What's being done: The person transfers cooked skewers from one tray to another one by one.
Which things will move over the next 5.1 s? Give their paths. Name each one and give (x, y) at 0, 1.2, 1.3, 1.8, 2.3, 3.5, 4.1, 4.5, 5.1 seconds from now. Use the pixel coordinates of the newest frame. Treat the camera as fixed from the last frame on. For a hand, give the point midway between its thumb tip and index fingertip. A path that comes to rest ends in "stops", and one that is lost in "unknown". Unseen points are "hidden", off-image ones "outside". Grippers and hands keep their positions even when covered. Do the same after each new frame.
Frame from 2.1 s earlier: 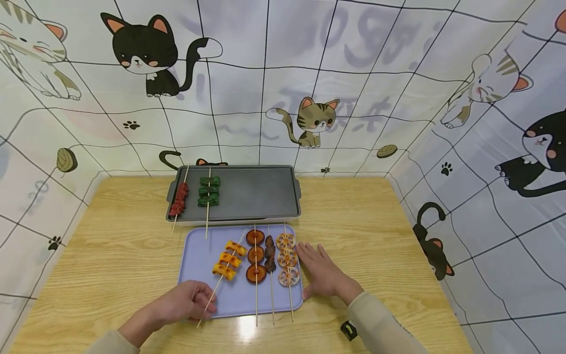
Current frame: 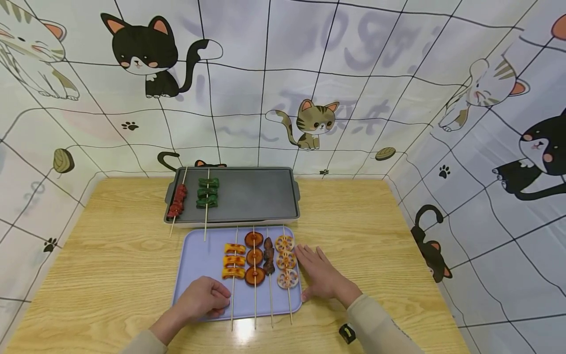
green pepper skewer: (208, 193) (208, 193) (208, 193) (208, 193) (208, 193) (213, 184) (213, 191) (210, 201) (212, 218)
left hand: (233, 303) (204, 237) (205, 235) (211, 228) (213, 225) (216, 224) (216, 231) (212, 244) (209, 262)

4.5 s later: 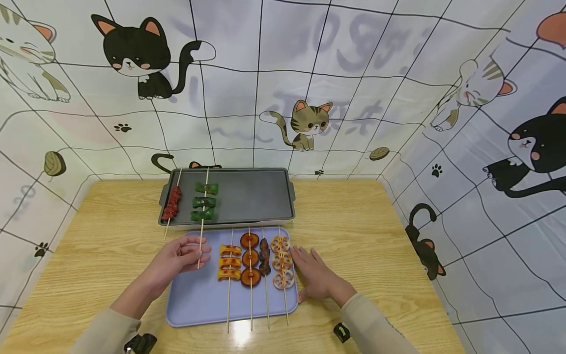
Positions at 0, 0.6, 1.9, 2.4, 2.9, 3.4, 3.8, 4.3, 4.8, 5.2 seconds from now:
green pepper skewer: (204, 203) (207, 219) (203, 265) (199, 261) (205, 263) stops
left hand: (207, 246) (204, 264) (179, 315) (186, 311) (201, 310) (205, 308) (202, 302) (182, 273) (164, 249) (164, 238)

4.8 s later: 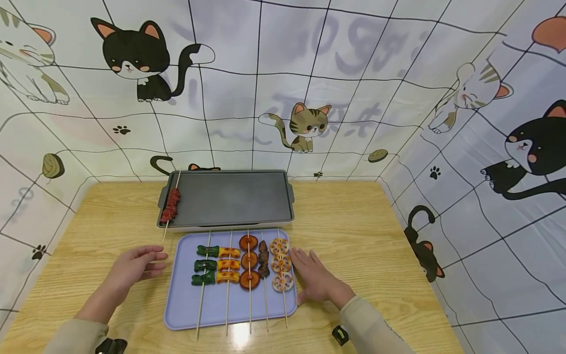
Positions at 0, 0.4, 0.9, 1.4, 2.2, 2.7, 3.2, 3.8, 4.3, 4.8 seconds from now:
red meat skewer: (172, 205) (172, 205) (172, 205) (172, 205) (171, 206) (169, 204) (169, 206) (172, 224) (166, 244) (163, 264)
left hand: (162, 251) (162, 240) (169, 237) (172, 235) (173, 233) (169, 233) (168, 235) (167, 256) (164, 282) (154, 307)

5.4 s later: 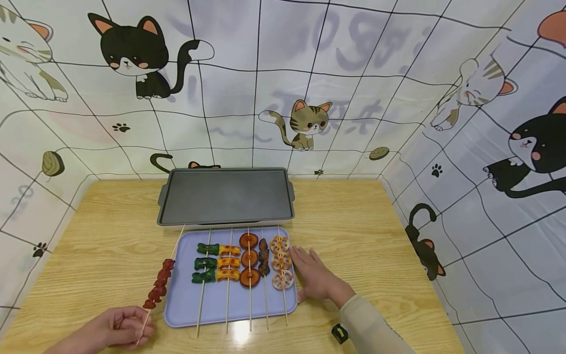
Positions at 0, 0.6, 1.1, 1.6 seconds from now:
red meat skewer: (160, 283) (173, 282) (182, 282) (184, 282)
left hand: (147, 329) (165, 325) (178, 323) (180, 322)

